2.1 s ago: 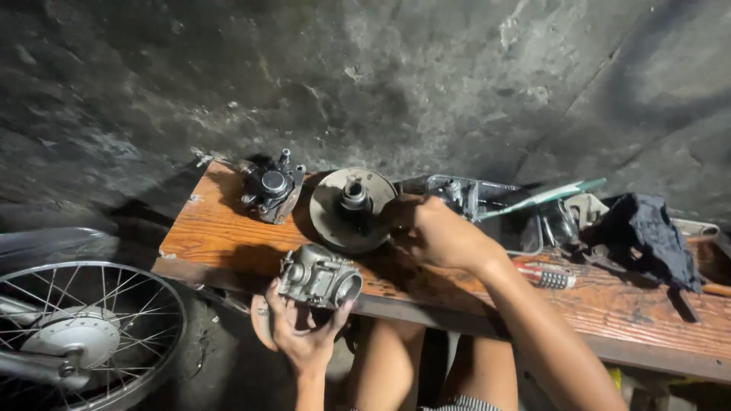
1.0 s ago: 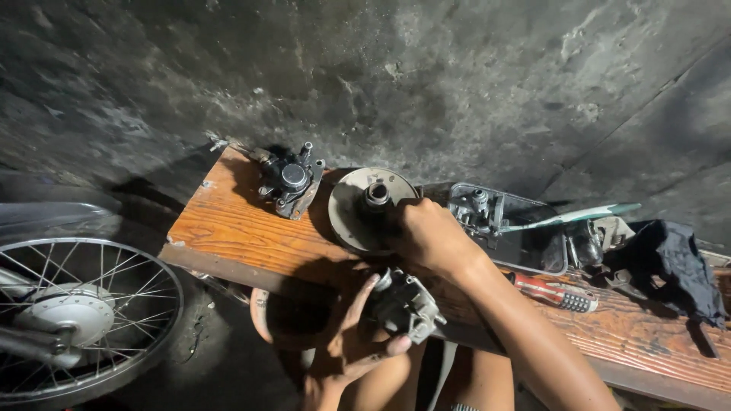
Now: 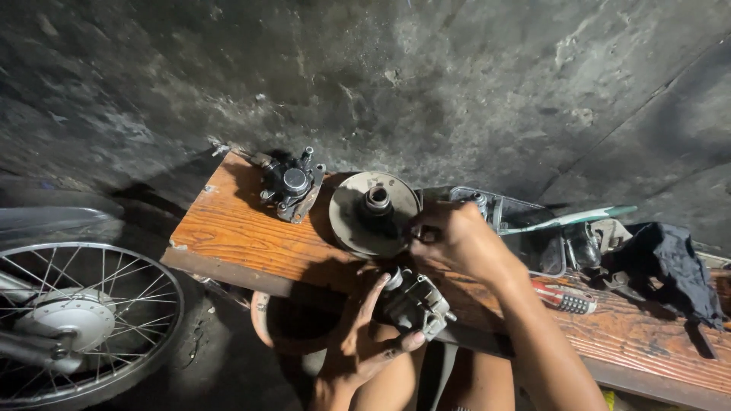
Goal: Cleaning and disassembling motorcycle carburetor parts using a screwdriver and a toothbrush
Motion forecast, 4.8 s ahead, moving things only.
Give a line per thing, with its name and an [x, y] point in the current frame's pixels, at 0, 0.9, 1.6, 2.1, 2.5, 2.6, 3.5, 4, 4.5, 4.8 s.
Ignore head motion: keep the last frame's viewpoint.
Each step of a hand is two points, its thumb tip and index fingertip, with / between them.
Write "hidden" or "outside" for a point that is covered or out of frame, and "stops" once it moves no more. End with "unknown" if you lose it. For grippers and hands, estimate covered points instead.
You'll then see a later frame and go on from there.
silver metal carburetor body: [413, 303] [420, 304] [406, 296] [402, 288] [403, 273] [399, 271] [407, 264] stops
stars-and-stripes handled screwdriver: [546, 296] [546, 296] [546, 296] [546, 296] [546, 296] [546, 307] [556, 285] [556, 253] [514, 246] [508, 249]
left hand: [418, 340]/[384, 274] [429, 346]/[394, 273] [407, 324]/[379, 264] [404, 324]/[399, 288] [413, 317]/[390, 263] [414, 314]/[385, 260] [430, 296]/[407, 253] [428, 297]/[410, 256] stops
right hand: [415, 247]/[419, 237] [443, 287]/[440, 270] [412, 269]/[414, 272] [422, 241]/[416, 253] [525, 296]/[529, 280] [543, 316]/[544, 300] [582, 298]/[590, 262] [586, 245]/[624, 166] [543, 236]/[571, 162] [538, 234]/[567, 164]

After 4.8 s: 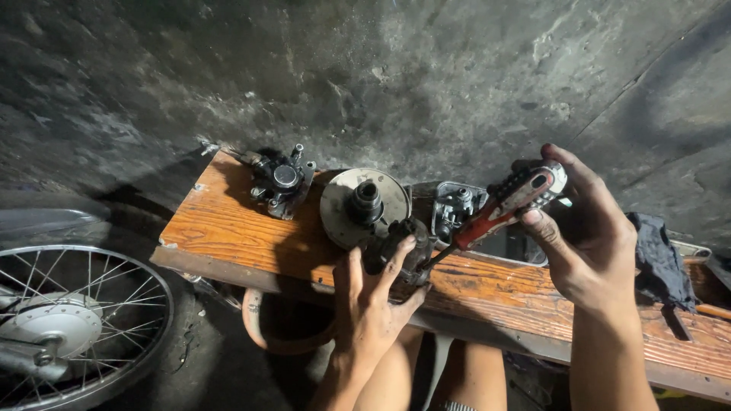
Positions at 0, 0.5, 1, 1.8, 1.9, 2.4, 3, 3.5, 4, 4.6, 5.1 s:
silver metal carburetor body: [404, 258] [411, 256] [412, 256] [412, 255] [412, 255] [411, 253] [413, 256] [414, 258] [421, 262] [437, 266] [439, 265]
stars-and-stripes handled screwdriver: [495, 216] [515, 220] [510, 221] [509, 226] [509, 224] [508, 217] [508, 217] [530, 236] [540, 276] [546, 293] [544, 288]
left hand: [421, 290]/[407, 244] [428, 287]/[419, 245] [429, 286]/[421, 243] [432, 287]/[419, 245] [430, 286]/[421, 244] [428, 288]/[420, 243] [431, 286]/[422, 245] [429, 288]/[426, 247] [415, 294]/[440, 258] [426, 299]/[466, 265] [429, 294]/[469, 264]
right hand: [524, 218]/[550, 151] [541, 221]/[574, 168] [552, 217]/[577, 169] [589, 208]/[593, 192] [583, 202]/[603, 195] [562, 198]/[579, 172] [582, 207]/[582, 188] [581, 239]/[620, 224] [595, 294]/[625, 265] [588, 308]/[604, 277] [583, 300]/[589, 275]

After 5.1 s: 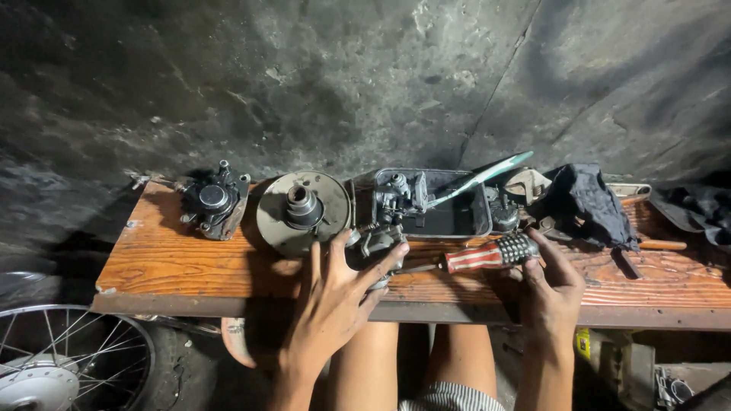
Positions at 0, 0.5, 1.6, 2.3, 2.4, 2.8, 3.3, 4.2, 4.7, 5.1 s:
right hand: [527, 260]/[533, 233] [540, 254]/[537, 230] [553, 253]/[549, 235] [535, 241]/[544, 245] [530, 234]/[548, 247] [554, 256]/[531, 225] [549, 254]/[528, 219] [553, 237]/[535, 223] [531, 234]/[524, 223] [529, 244]/[529, 217]

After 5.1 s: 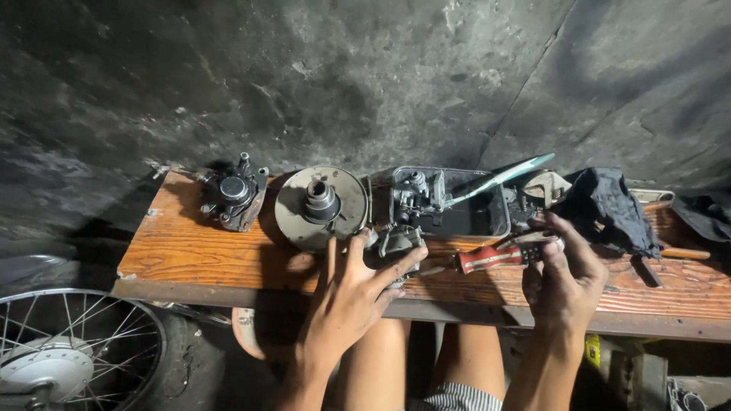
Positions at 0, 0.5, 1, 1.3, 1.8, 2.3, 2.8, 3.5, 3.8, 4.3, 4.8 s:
right hand: [551, 244]/[551, 217] [555, 246]/[552, 215] [556, 242]/[546, 220] [575, 256]/[546, 214] [562, 230]/[554, 229] [552, 230]/[555, 221] [536, 231]/[546, 208] [545, 239]/[549, 208] [552, 228]/[552, 213] [551, 229]/[553, 205] [559, 244]/[550, 207]

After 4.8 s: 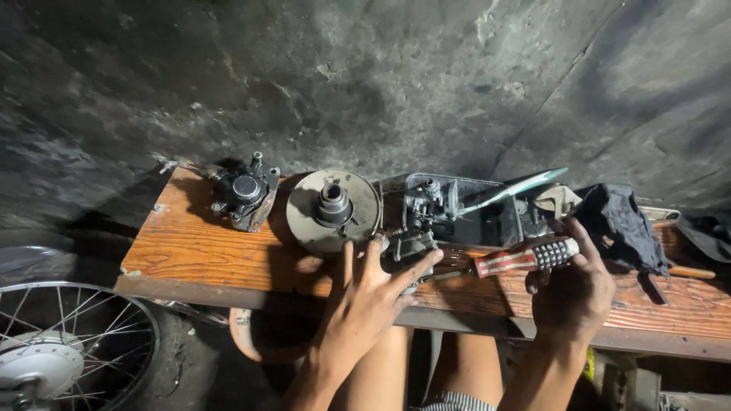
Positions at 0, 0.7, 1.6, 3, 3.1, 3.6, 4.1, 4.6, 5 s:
right hand: [578, 258]/[566, 220] [572, 256]/[573, 223] [591, 259]/[567, 221] [569, 265]/[592, 270] [559, 270]/[589, 267] [554, 270]/[587, 263] [556, 269]/[596, 263] [567, 276]/[597, 265] [559, 268]/[592, 252]

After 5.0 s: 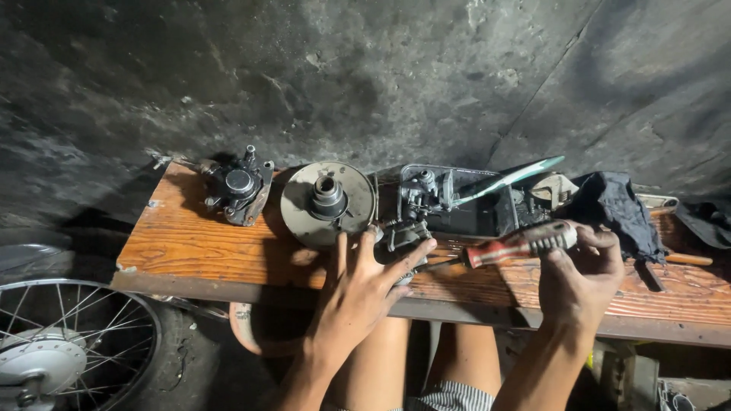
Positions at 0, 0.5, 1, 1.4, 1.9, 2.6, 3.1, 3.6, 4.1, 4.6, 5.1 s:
right hand: [555, 257]/[587, 240] [548, 250]/[577, 232] [551, 252]/[573, 222] [549, 246]/[572, 217] [548, 244]/[569, 220] [538, 245]/[571, 215] [536, 254]/[578, 227] [558, 247]/[578, 233] [545, 247]/[572, 220] [542, 250]/[571, 216] [531, 251]/[570, 208]

